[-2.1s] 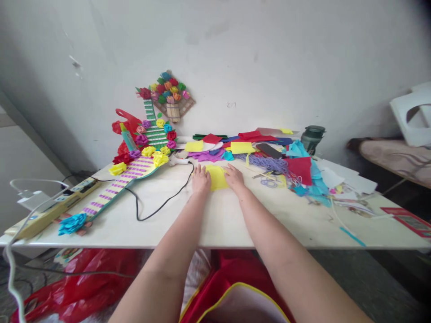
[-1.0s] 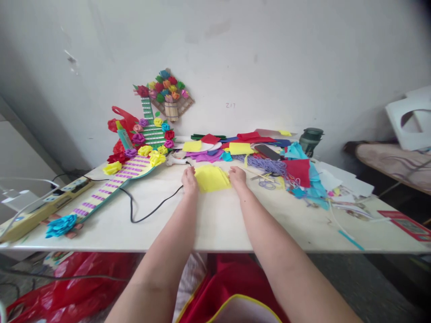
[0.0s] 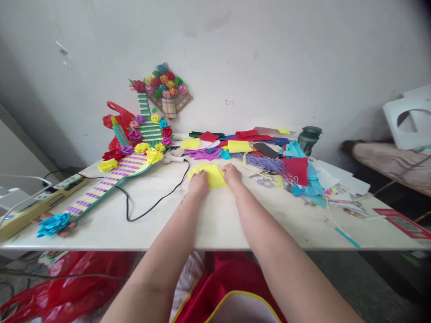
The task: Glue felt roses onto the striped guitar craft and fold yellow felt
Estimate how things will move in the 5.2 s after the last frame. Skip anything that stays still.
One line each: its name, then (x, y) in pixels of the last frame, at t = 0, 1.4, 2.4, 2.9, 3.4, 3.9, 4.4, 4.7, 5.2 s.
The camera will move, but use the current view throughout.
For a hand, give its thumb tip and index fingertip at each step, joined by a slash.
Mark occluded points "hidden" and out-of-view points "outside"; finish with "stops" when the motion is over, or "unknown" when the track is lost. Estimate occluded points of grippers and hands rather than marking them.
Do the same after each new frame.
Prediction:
left hand: (204, 179)/(208, 174) (207, 180)/(208, 174) (215, 180)/(211, 174) (215, 179)/(210, 173) (197, 165)/(188, 161) (205, 166)/(203, 166) stops
right hand: (225, 171)/(221, 172) (222, 172)/(218, 174) (224, 170)/(223, 172) (224, 170)/(223, 173) (224, 165)/(224, 167) (223, 162)/(224, 165) (220, 165)/(222, 167) (222, 165)/(222, 166) (218, 167)/(220, 168)

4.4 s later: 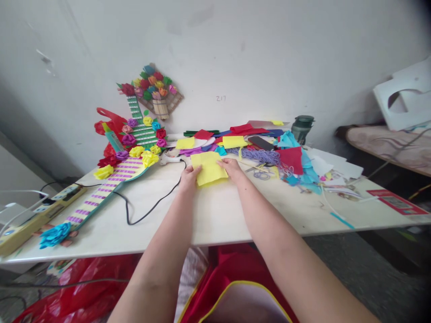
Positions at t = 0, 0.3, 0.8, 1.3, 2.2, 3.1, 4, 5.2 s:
yellow felt sheet: (209, 169) (209, 168) (209, 171) (211, 174) (213, 179) stops
left hand: (203, 166)/(201, 166) (203, 166)/(201, 167) (201, 165)/(200, 166) (204, 166)/(203, 166) (192, 159)/(199, 165) (209, 172)/(205, 174) (205, 172)/(207, 168) (208, 173)/(208, 166)
right hand: (215, 162)/(218, 164) (217, 161)/(218, 163) (214, 165)/(216, 165) (216, 164)/(217, 166) (215, 165)/(216, 168) (212, 172)/(213, 172) (218, 171)/(215, 166) (215, 168)/(215, 168)

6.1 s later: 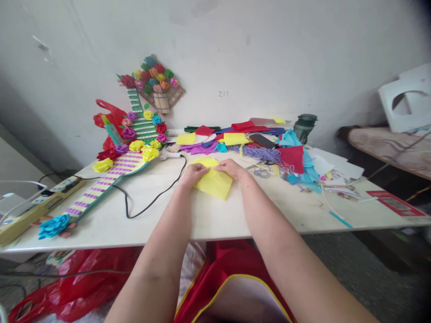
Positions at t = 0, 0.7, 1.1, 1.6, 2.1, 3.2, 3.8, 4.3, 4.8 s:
yellow felt sheet: (213, 179) (210, 166) (210, 165) (211, 168) (211, 170) (212, 174) (215, 178) stops
left hand: (211, 169)/(206, 173) (201, 159)/(197, 163) (198, 158)/(196, 162) (204, 161)/(199, 165) (208, 165)/(206, 168) (213, 172)/(212, 173) (215, 176)/(211, 177) unknown
right hand: (213, 169)/(216, 171) (220, 154)/(215, 162) (216, 157)/(211, 162) (210, 167)/(211, 162) (212, 167)/(212, 162) (216, 159)/(216, 157) (211, 169)/(214, 170) stops

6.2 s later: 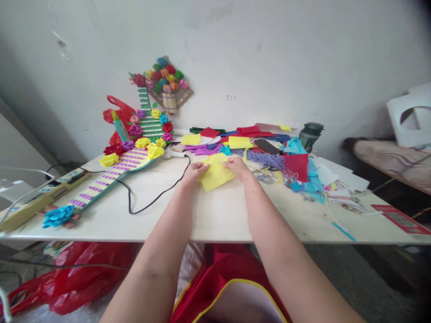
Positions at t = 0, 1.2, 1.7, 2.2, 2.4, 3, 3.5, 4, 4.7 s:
right hand: (219, 164)/(222, 165) (218, 166)/(216, 163) (220, 170)/(213, 167) (220, 170)/(213, 169) (221, 170)/(213, 170) (215, 168)/(217, 167) (215, 169)/(221, 172) (218, 162)/(220, 168) (219, 167)/(220, 167)

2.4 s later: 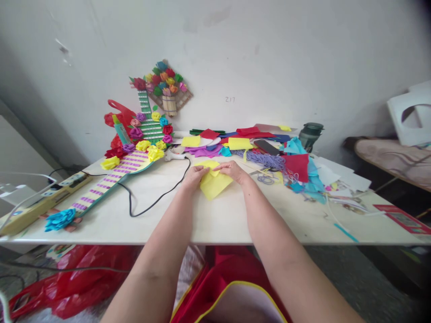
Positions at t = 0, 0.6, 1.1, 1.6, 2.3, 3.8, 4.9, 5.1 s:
right hand: (221, 171)/(213, 171) (215, 170)/(216, 169) (215, 171)/(221, 173) (218, 163)/(220, 170) (218, 169)/(219, 169) (216, 171)/(220, 174) (217, 167)/(221, 172) (220, 164)/(223, 169)

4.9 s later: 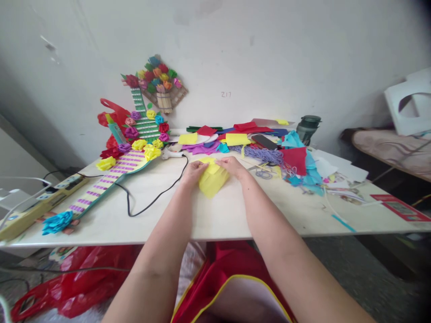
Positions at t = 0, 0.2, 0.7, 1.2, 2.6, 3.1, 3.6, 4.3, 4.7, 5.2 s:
yellow felt sheet: (213, 178) (213, 176) (213, 173) (211, 167) (209, 166) (210, 165) (209, 167) (209, 170) stops
left hand: (210, 164)/(206, 169) (208, 162)/(204, 167) (206, 161)/(201, 169) (198, 158)/(196, 167) (200, 158)/(197, 168) (200, 159)/(200, 164) (199, 159)/(200, 165) stops
right hand: (215, 163)/(219, 168) (217, 161)/(221, 165) (218, 156)/(219, 162) (212, 161)/(214, 163) (205, 173)/(206, 168) (205, 169)/(206, 165) (207, 163)/(207, 166) (209, 162)/(206, 159) (210, 165)/(205, 161) (212, 167)/(206, 165)

